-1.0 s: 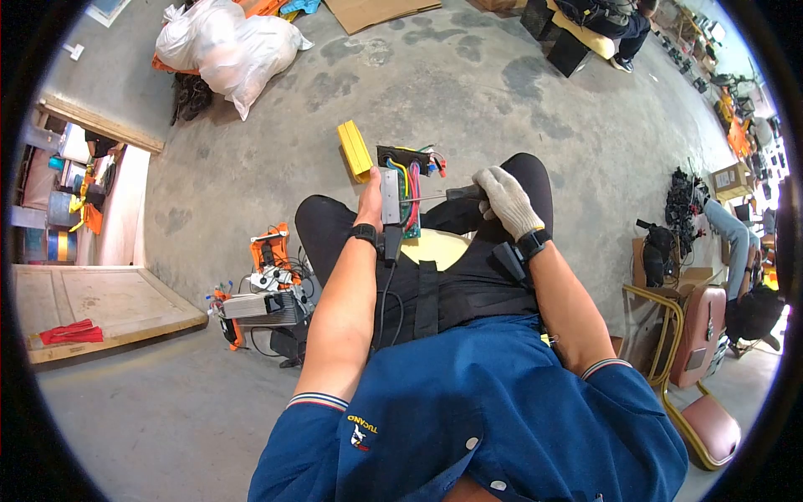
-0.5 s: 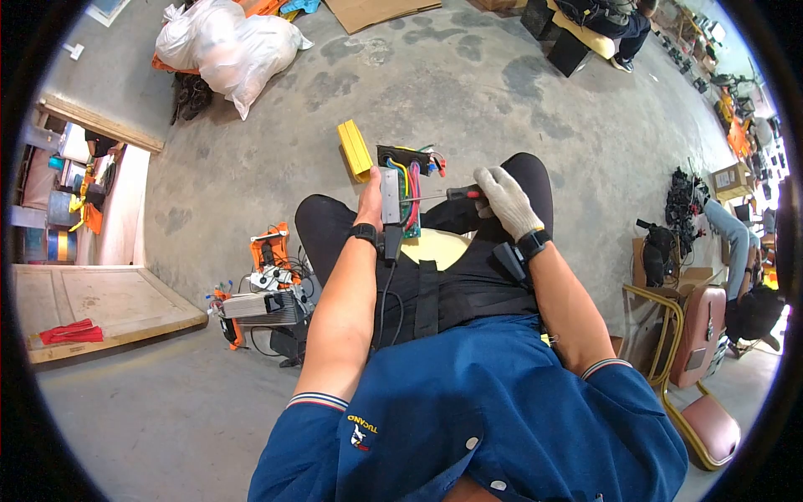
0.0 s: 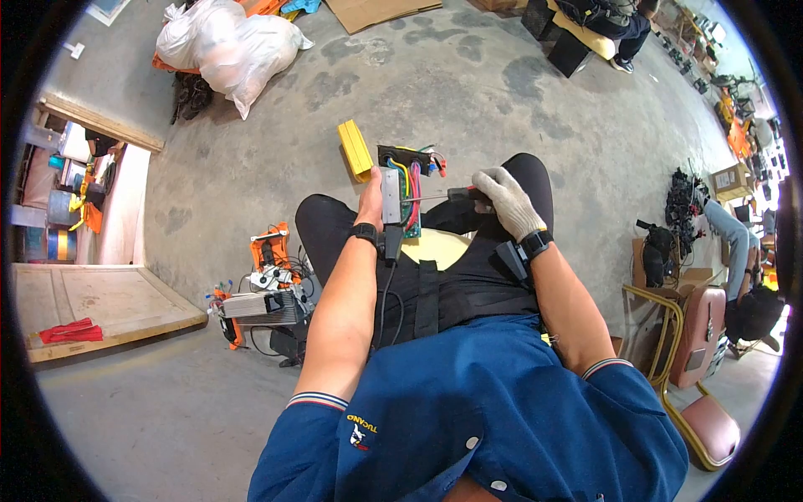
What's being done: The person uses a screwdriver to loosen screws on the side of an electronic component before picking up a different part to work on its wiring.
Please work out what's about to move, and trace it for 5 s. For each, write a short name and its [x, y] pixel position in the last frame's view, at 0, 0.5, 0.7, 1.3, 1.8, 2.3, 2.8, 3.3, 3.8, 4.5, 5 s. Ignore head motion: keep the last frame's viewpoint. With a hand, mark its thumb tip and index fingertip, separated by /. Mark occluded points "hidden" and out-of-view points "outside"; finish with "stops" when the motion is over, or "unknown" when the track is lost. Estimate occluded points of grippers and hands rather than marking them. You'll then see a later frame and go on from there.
left hand: [372, 167]/[396, 176] [373, 167]/[397, 176] [374, 166]/[398, 176] [374, 167]/[398, 176] [373, 167]/[396, 174] [374, 167]/[397, 174] [375, 167]/[399, 175] [376, 167]/[398, 175] [376, 167]/[399, 176] [394, 170]/[400, 181] [388, 169]/[401, 182]

